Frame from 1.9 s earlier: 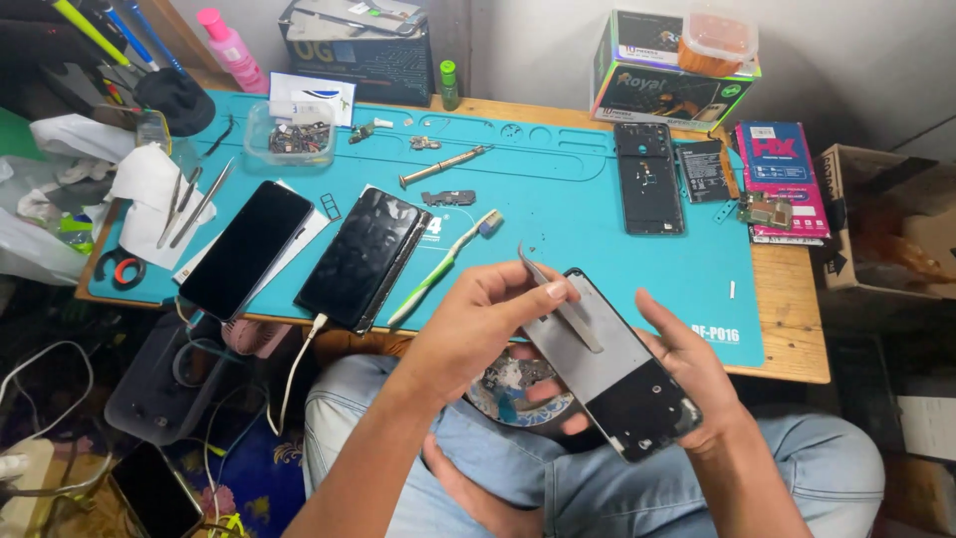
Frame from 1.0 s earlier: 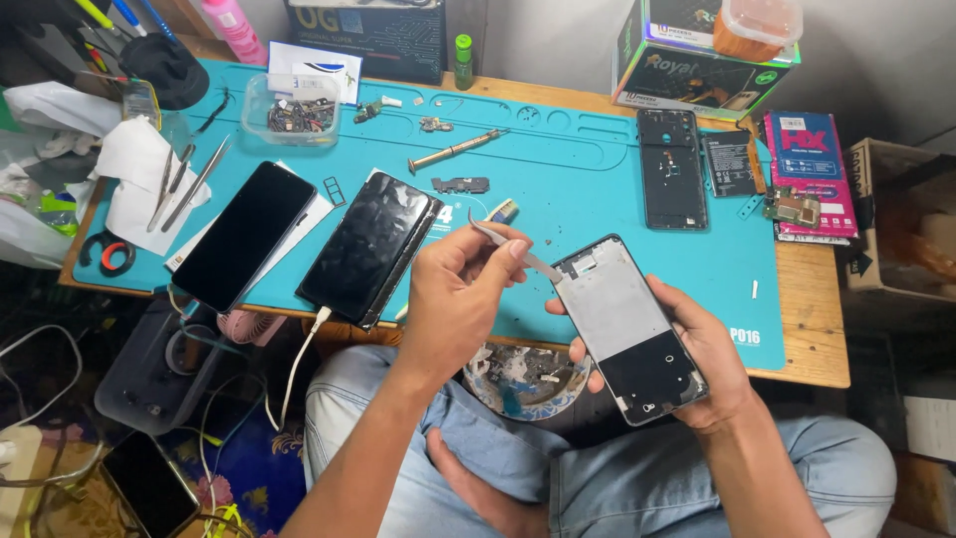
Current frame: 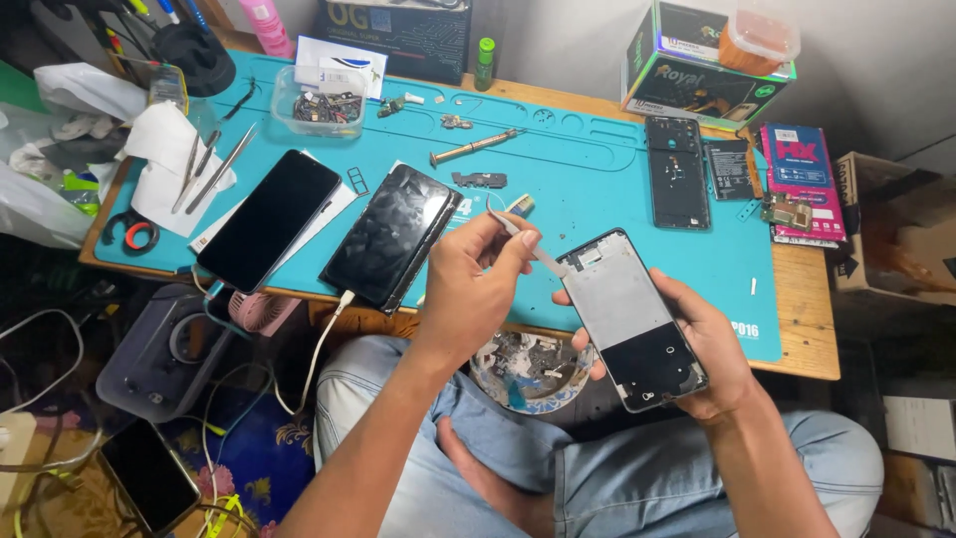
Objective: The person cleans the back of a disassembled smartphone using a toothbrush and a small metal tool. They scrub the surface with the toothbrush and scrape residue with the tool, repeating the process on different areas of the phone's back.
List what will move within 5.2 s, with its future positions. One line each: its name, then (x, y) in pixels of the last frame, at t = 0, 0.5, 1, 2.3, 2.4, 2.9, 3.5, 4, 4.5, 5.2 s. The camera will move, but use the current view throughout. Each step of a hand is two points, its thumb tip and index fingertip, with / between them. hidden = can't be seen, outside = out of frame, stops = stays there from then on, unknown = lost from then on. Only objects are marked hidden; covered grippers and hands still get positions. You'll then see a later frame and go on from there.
grey and black phone frame: (630, 321) (616, 324) (607, 337) (620, 333) (622, 335) stops
curved metal tweezers: (527, 244) (524, 256) (551, 241) (564, 241) (563, 238) (569, 245) (573, 248) (562, 237) (583, 262) (599, 284)
left hand: (530, 233)/(537, 247) (526, 245)/(533, 261) (565, 240)/(573, 248) (568, 230)/(577, 244) (563, 227)/(573, 239) (570, 234)/(580, 251) (576, 238)/(585, 256) (562, 225)/(573, 238) (589, 253)/(599, 272) (603, 275)/(609, 289)
right hand: (649, 268)/(571, 272) (635, 270)/(559, 274) (604, 279)/(559, 303) (607, 257)/(572, 293) (606, 251)/(568, 291) (613, 264)/(580, 303) (612, 263)/(572, 296) (613, 262)/(569, 297) (605, 272)/(575, 297) (614, 278)/(594, 298)

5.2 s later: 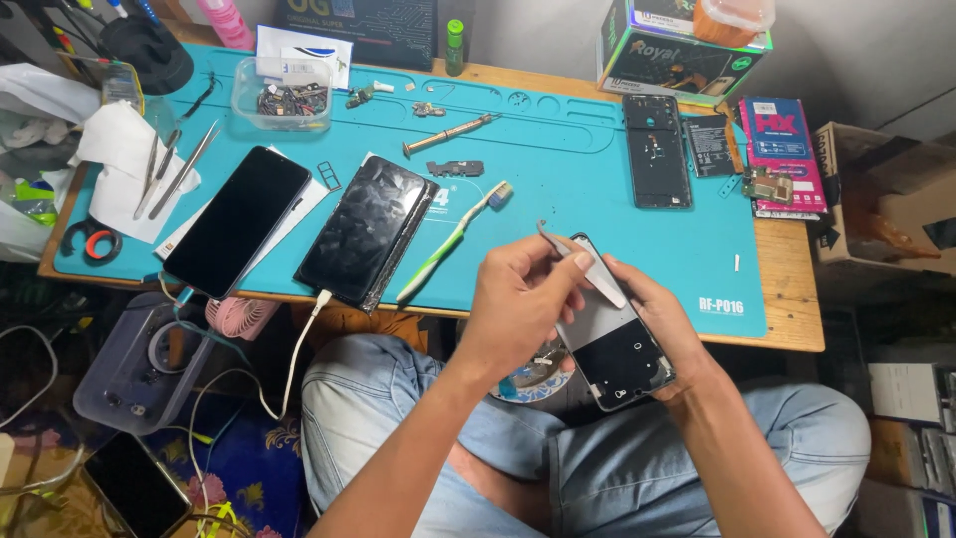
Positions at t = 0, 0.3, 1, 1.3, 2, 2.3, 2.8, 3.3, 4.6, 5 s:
grey and black phone frame: (605, 324) (609, 322) (613, 320) (610, 329) (604, 323) (607, 324) (580, 321) (577, 311) (632, 294) (656, 302)
curved metal tweezers: (581, 267) (576, 253) (562, 237) (552, 248) (521, 243) (530, 258) (534, 251) (562, 267) (649, 230) (682, 225)
left hand: (585, 258)/(592, 272) (579, 243)/(590, 255) (564, 228)/(575, 239) (558, 236)/(563, 241) (521, 232)/(530, 236) (535, 248)/(544, 254) (535, 243)/(545, 247) (569, 256)/(573, 259) (656, 223)/(659, 237) (686, 213)/(687, 224)
right hand: (598, 260)/(579, 282) (601, 256)/(584, 282) (594, 239)/(573, 274) (586, 250)/(559, 284) (611, 254)/(548, 244) (613, 253)/(551, 244) (630, 251)/(580, 230) (639, 258)/(576, 251) (694, 247)/(617, 222) (714, 244)/(631, 226)

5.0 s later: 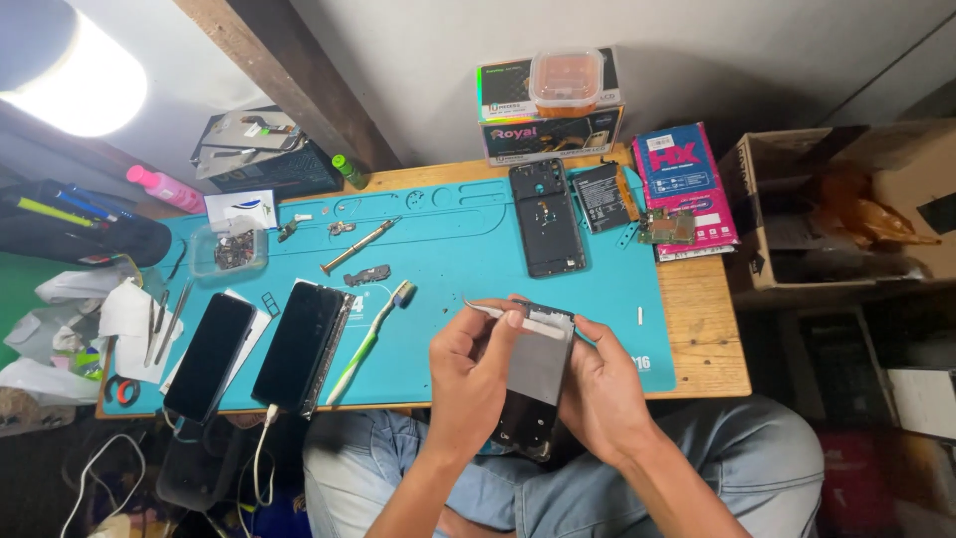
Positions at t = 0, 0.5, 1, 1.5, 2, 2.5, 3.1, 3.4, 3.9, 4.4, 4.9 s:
grey and black phone frame: (532, 380) (558, 378) (516, 384) (461, 383) (459, 384) (479, 388) (483, 399) (492, 399) (484, 400) stops
curved metal tweezers: (517, 320) (486, 342) (424, 342) (374, 342) (375, 363) (406, 364) (426, 387) (410, 359) (420, 371) (422, 359) (406, 346)
left hand: (514, 311)/(526, 315) (487, 333)/(496, 352) (423, 335)/(435, 353) (377, 336)/(386, 335) (384, 348)/(388, 355) (409, 361)/(417, 362) (430, 383)/(438, 387) (405, 350)/(421, 350) (422, 362)/(433, 365) (423, 353)/(434, 353) (402, 340)/(417, 339)
right hand: (577, 317)/(510, 306) (569, 292)/(504, 299) (514, 295)/(459, 314) (442, 295)/(418, 329) (439, 303)/(424, 333) (455, 302)/(437, 333) (454, 308)/(439, 336) (466, 306)/(442, 342) (467, 314)/(455, 341) (455, 323)/(444, 351) (464, 318)/(451, 341)

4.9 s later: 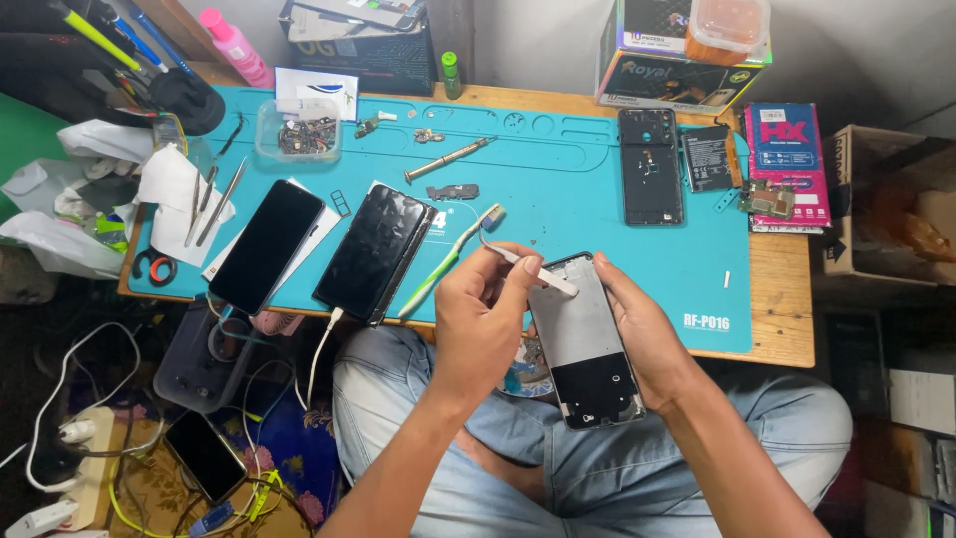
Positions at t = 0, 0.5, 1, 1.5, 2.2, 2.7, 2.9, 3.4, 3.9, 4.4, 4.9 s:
grey and black phone frame: (584, 341) (589, 341) (596, 342) (611, 304) (582, 364) (581, 312) (583, 313) (581, 311) (583, 318) stops
curved metal tweezers: (529, 267) (572, 306) (507, 280) (518, 319) (531, 306) (547, 277) (554, 277) (583, 301) (600, 328) (597, 324) (598, 344)
left hand: (528, 260)/(540, 263) (578, 304)/(582, 305) (508, 276)/(518, 277) (507, 292)/(522, 317) (527, 272)/(536, 290) (546, 265)/(554, 274) (551, 264)/(562, 277) (584, 288)/(590, 305) (603, 316)/(604, 334) (598, 314)/(605, 329) (603, 335)/(603, 349)
right hand: (586, 250)/(553, 274) (584, 242)/(538, 277) (602, 250)/(539, 267) (692, 243)/(616, 226) (580, 315)/(520, 348) (586, 268)/(555, 276) (594, 276)/(570, 284) (597, 276)/(575, 295) (597, 278)/(578, 301) (599, 280)/(580, 305) (582, 258)/(561, 295)

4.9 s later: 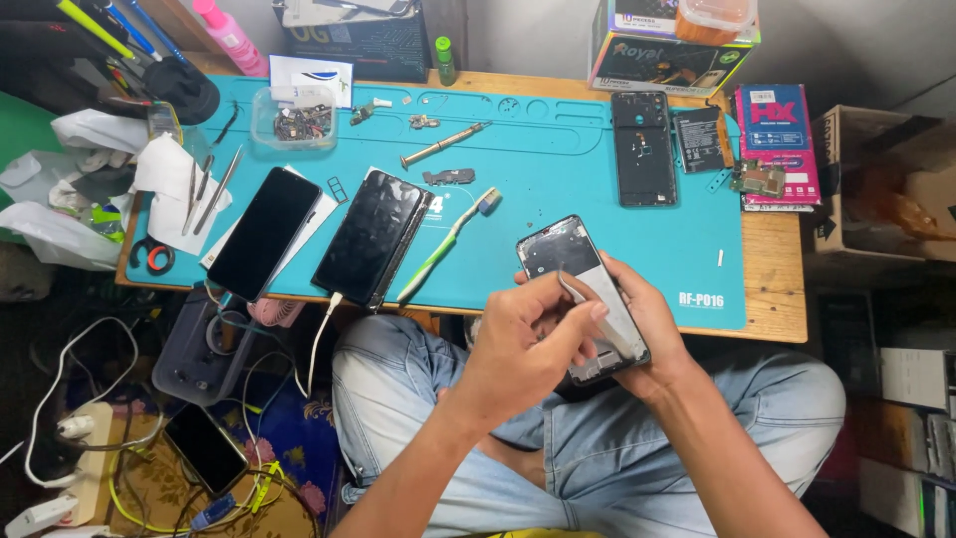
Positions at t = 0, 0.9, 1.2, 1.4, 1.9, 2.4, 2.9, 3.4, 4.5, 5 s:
grey and black phone frame: (583, 299) (588, 296) (587, 303) (585, 304) (577, 285) (600, 285) (576, 310) (593, 293) (581, 319) (598, 311)
curved metal tweezers: (595, 315) (490, 269) (503, 288) (506, 308) (593, 340) (596, 389) (495, 276) (519, 310) (524, 294) (524, 284)
left hand: (599, 306)/(599, 321) (496, 270)/(529, 262) (516, 276)/(546, 258) (531, 285)/(556, 263) (610, 346)/(607, 271) (623, 390)/(642, 334) (544, 271)/(546, 259) (549, 309)/(552, 299) (537, 278)/(532, 329) (546, 265)/(555, 294)
right hand: (578, 235)/(558, 271) (593, 233)/(555, 252) (590, 246)/(553, 264) (590, 253)/(554, 269) (607, 246)/(543, 254) (633, 241)/(572, 239) (683, 231)/(571, 249) (610, 244)/(590, 220) (587, 273)/(571, 236) (609, 264)/(597, 228)

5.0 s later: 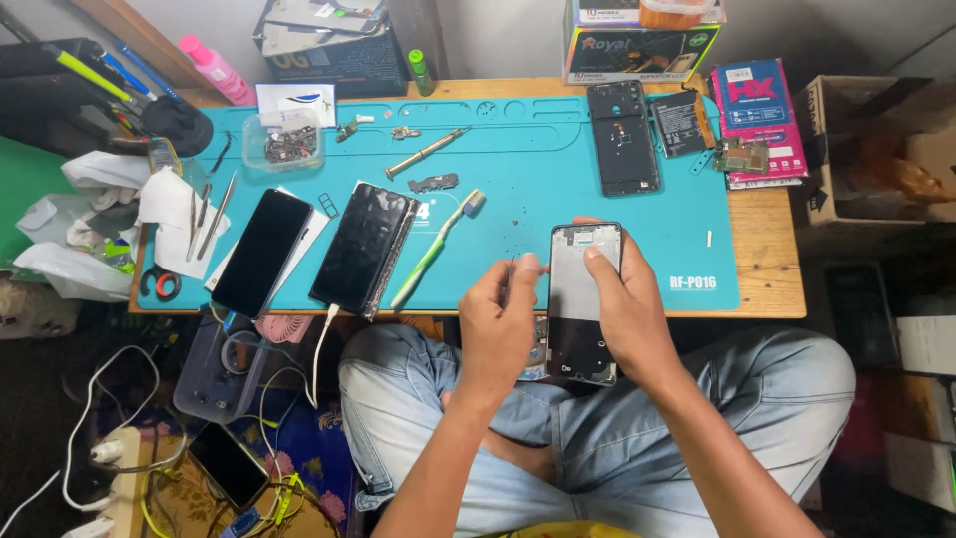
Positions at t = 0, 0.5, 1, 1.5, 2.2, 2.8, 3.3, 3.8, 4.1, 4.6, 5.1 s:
grey and black phone frame: (584, 302) (598, 284) (599, 281) (601, 282) (602, 288) (595, 293) (598, 295) (600, 295) (612, 282) (603, 293) (614, 274)
curved metal tweezers: (509, 281) (540, 289) (543, 285) (540, 289) (544, 295) (540, 298) (540, 297) (545, 296) (551, 309) (539, 297) (492, 281)
left hand: (528, 261)/(542, 288) (550, 284)/(553, 274) (554, 280)/(557, 269) (555, 283)/(559, 270) (553, 291)/(560, 278) (554, 297)/(560, 280) (560, 296)/(566, 287) (557, 297)/(555, 301) (561, 313)/(564, 315) (553, 299)/(555, 302) (504, 278)/(509, 281)
right hand: (589, 254)/(577, 220) (606, 240)/(591, 207) (596, 239)/(581, 206) (593, 240)/(577, 210) (598, 245)/(578, 215) (596, 246)/(573, 217) (593, 245)/(571, 221) (596, 245)/(577, 216) (618, 234)/(598, 201) (603, 241)/(586, 215) (611, 229)/(598, 203)

